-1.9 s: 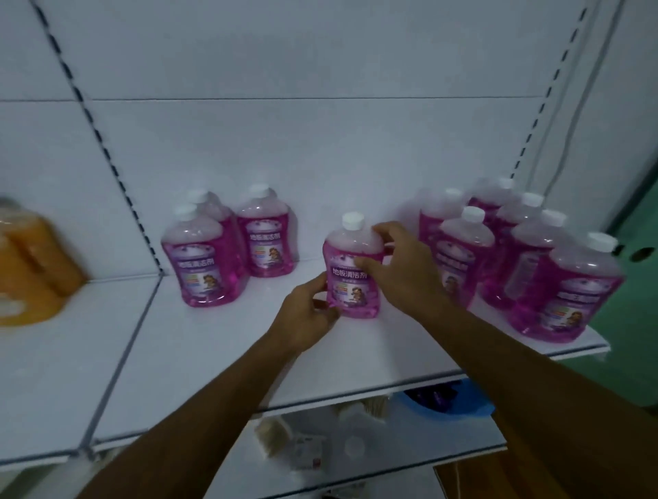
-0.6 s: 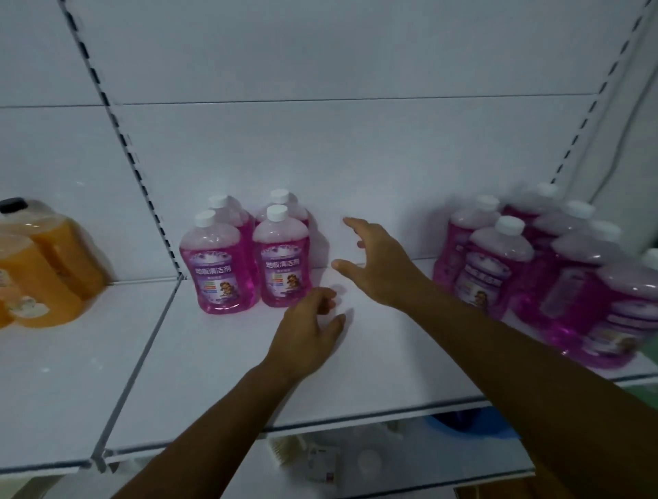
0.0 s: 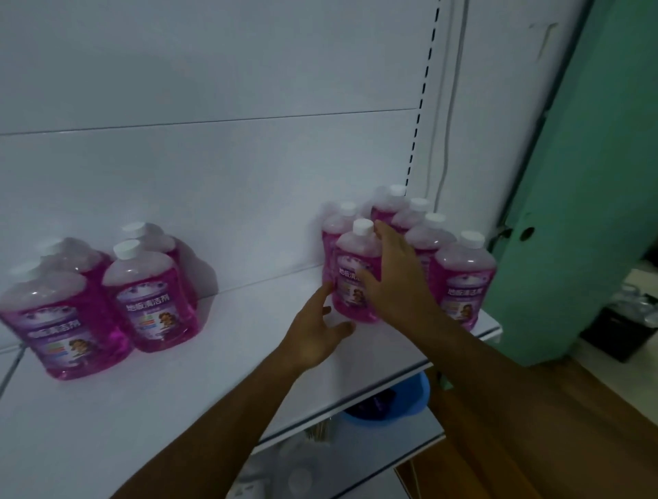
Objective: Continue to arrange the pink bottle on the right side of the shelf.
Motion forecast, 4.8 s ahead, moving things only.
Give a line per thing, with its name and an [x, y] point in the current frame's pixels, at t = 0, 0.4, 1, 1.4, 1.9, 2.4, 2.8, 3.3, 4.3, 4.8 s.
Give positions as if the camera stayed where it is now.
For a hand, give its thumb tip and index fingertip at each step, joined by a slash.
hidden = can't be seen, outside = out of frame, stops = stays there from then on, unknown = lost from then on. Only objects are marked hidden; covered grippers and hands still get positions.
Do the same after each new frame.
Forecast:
pink floor cleaner bottle: [358, 272] [349, 276] [242, 261] [220, 257] [209, 232] stops
pink floor cleaner bottle: [338, 233] [338, 233] [338, 233] [338, 233] [338, 233] [342, 247] [282, 257] [218, 276] [217, 281] [217, 281]
left hand: [358, 320]/[339, 278] [351, 320]/[337, 281] [263, 303]/[245, 267] [253, 293]/[219, 261] [295, 290]/[268, 271] [341, 292]/[325, 260] [288, 295]/[275, 265] [228, 312]/[207, 280] [330, 346]/[316, 327] [448, 340]/[424, 292]
right hand: [357, 265]/[372, 224] [344, 266]/[358, 233] [241, 255]/[244, 224] [218, 253]/[222, 219] [262, 232]/[266, 197] [336, 240]/[345, 209] [278, 244]/[279, 217] [210, 267]/[210, 234] [355, 296]/[368, 247] [484, 284]/[511, 234]

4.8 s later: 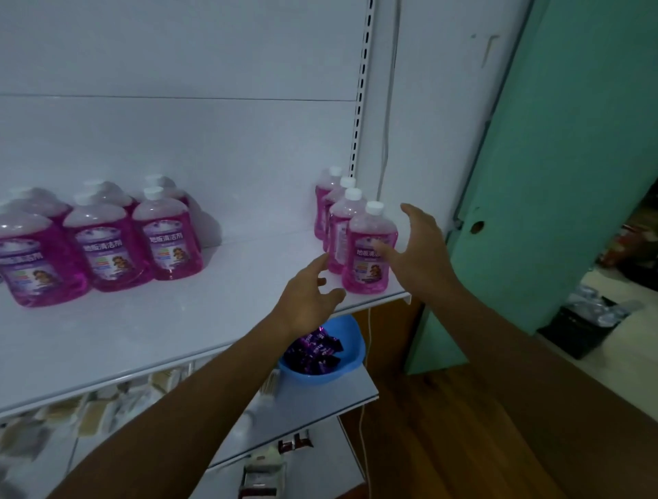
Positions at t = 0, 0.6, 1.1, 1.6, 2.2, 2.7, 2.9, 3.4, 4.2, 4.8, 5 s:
pink floor cleaner bottle: [369, 251] [364, 255] [274, 250] [236, 222] [220, 220] [214, 198] stops
pink floor cleaner bottle: [345, 228] [345, 228] [345, 228] [345, 228] [345, 228] [347, 235] [350, 232] [274, 230] [219, 223] stops
pink floor cleaner bottle: [336, 203] [336, 203] [336, 203] [336, 203] [336, 203] [336, 203] [336, 203] [336, 203] [336, 203] [336, 203] [344, 217]
left hand: [344, 286]/[333, 248] [359, 280]/[359, 249] [270, 265]/[263, 239] [240, 245]/[225, 212] [260, 246]/[249, 231] [347, 250]/[338, 228] [350, 247]/[341, 232] [274, 249]/[264, 232] [242, 255]/[237, 246] [337, 232]/[330, 216] [343, 233]/[335, 215]
right hand: [373, 241]/[402, 203] [353, 240]/[376, 209] [268, 233]/[275, 204] [226, 206]/[231, 187] [221, 206]/[229, 178] [325, 189]/[339, 164] [342, 222]/[355, 192] [270, 223]/[277, 197] [212, 216]/[216, 187] [337, 185]/[353, 158] [340, 196]/[354, 177]

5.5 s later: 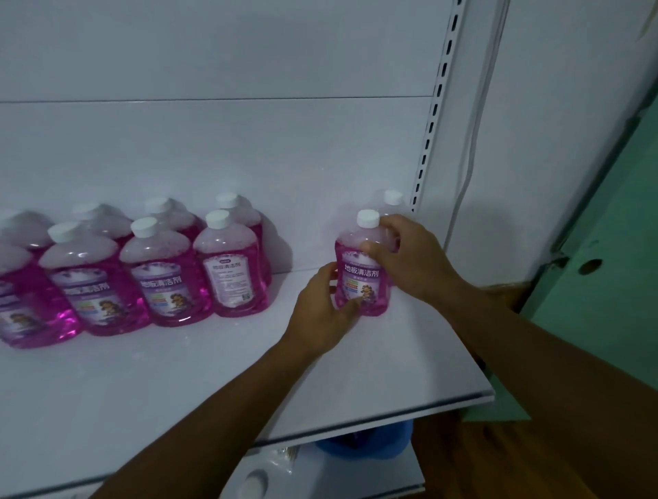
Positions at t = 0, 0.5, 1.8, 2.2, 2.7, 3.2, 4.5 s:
pink floor cleaner bottle: [231, 265] [231, 265] [238, 274] [251, 265] [245, 271] [235, 266] [233, 266]
pink floor cleaner bottle: [363, 265] [288, 239] [278, 217] stops
pink floor cleaner bottle: [392, 213] [392, 213] [392, 213] [392, 213] [392, 213] [392, 213] [384, 239]
left hand: [369, 291]/[352, 261] [314, 290]/[299, 245] [238, 312]/[224, 288] [288, 295]/[230, 262] [252, 302]/[238, 272] [243, 290]/[215, 282] [357, 297]/[338, 267]
right hand: [361, 238]/[373, 217] [283, 216]/[288, 208] [217, 252]/[217, 220] [211, 236]/[240, 212] [227, 253]/[238, 215] [204, 259]/[216, 210] [374, 230]/[386, 204]

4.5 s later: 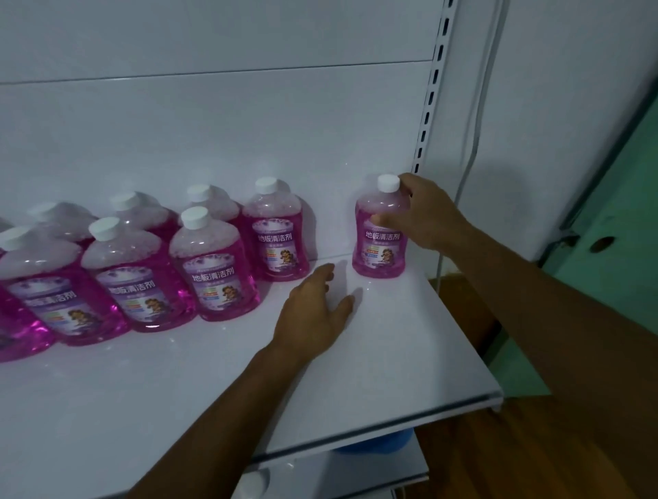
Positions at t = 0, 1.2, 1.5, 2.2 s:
pink floor cleaner bottle: [381, 229] [279, 255] [282, 255] [277, 261]
left hand: [353, 293]/[332, 260] [271, 297]/[263, 273] [272, 304]/[267, 279] [221, 339]/[218, 293]
right hand: [369, 219]/[383, 189] [261, 247]/[276, 208] [264, 245]/[281, 201] [261, 249]/[300, 188]

